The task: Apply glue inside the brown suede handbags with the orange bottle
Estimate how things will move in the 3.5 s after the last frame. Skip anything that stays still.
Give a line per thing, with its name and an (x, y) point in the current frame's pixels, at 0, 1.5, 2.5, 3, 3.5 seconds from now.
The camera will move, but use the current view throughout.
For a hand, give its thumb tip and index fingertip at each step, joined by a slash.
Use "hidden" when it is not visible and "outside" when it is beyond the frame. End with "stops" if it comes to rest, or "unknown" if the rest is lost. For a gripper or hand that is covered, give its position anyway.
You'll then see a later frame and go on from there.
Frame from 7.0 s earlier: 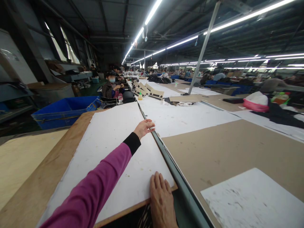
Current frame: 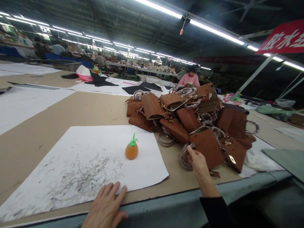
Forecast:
brown suede handbag: (208, 149) (187, 174) (178, 164) stops
left hand: (123, 211)/(129, 189) (171, 212)/(166, 184) unknown
right hand: (187, 146)/(187, 149) (211, 201)/(212, 205) unknown

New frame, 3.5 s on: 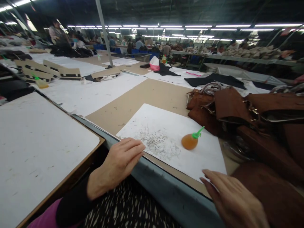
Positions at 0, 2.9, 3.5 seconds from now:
orange glue bottle with green nozzle: (190, 141) (190, 141) (197, 150)
left hand: (138, 153)/(143, 150) (187, 205)/(188, 192) (198, 157)/(196, 146)
right hand: (211, 186)/(203, 176) (228, 201)/(223, 184) (196, 158)/(197, 153)

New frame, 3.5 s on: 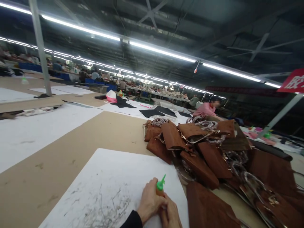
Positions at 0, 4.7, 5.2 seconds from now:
orange glue bottle with green nozzle: (160, 193) (170, 153) (146, 143)
right hand: (161, 205)/(161, 195) (173, 145)/(165, 145) (152, 134)/(144, 134)

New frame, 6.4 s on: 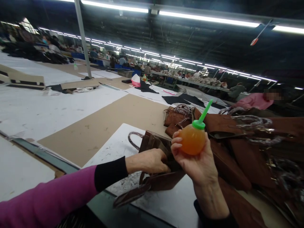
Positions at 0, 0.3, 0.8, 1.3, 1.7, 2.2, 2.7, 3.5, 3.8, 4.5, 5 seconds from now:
orange glue bottle with green nozzle: (192, 139) (190, 138) (186, 137) (189, 141) (189, 145) (187, 145) (216, 148) (180, 147) (177, 141) (172, 146) (172, 148)
brown suede handbag: (161, 166) (164, 166) (150, 164) (154, 163) (158, 162) (157, 152) (132, 155) (117, 182) (112, 180) (110, 186) (111, 187)
left hand: (169, 170)/(164, 172) (154, 161)/(151, 165) (112, 148)/(111, 148) (150, 154)/(145, 148) (154, 142)/(147, 137) (153, 137)/(157, 137) (134, 122)/(132, 126) (127, 145)/(128, 145) (125, 144)/(128, 136) (125, 152)/(126, 149) (127, 153)/(127, 147)
right hand: (201, 133)/(185, 128) (198, 132)/(185, 129) (194, 133)/(180, 128) (198, 135)/(182, 131) (199, 137)/(184, 136) (194, 138)/(182, 137) (224, 144)/(213, 138) (176, 151)/(182, 136) (172, 143)/(179, 129) (167, 146)/(176, 133) (168, 149)/(176, 135)

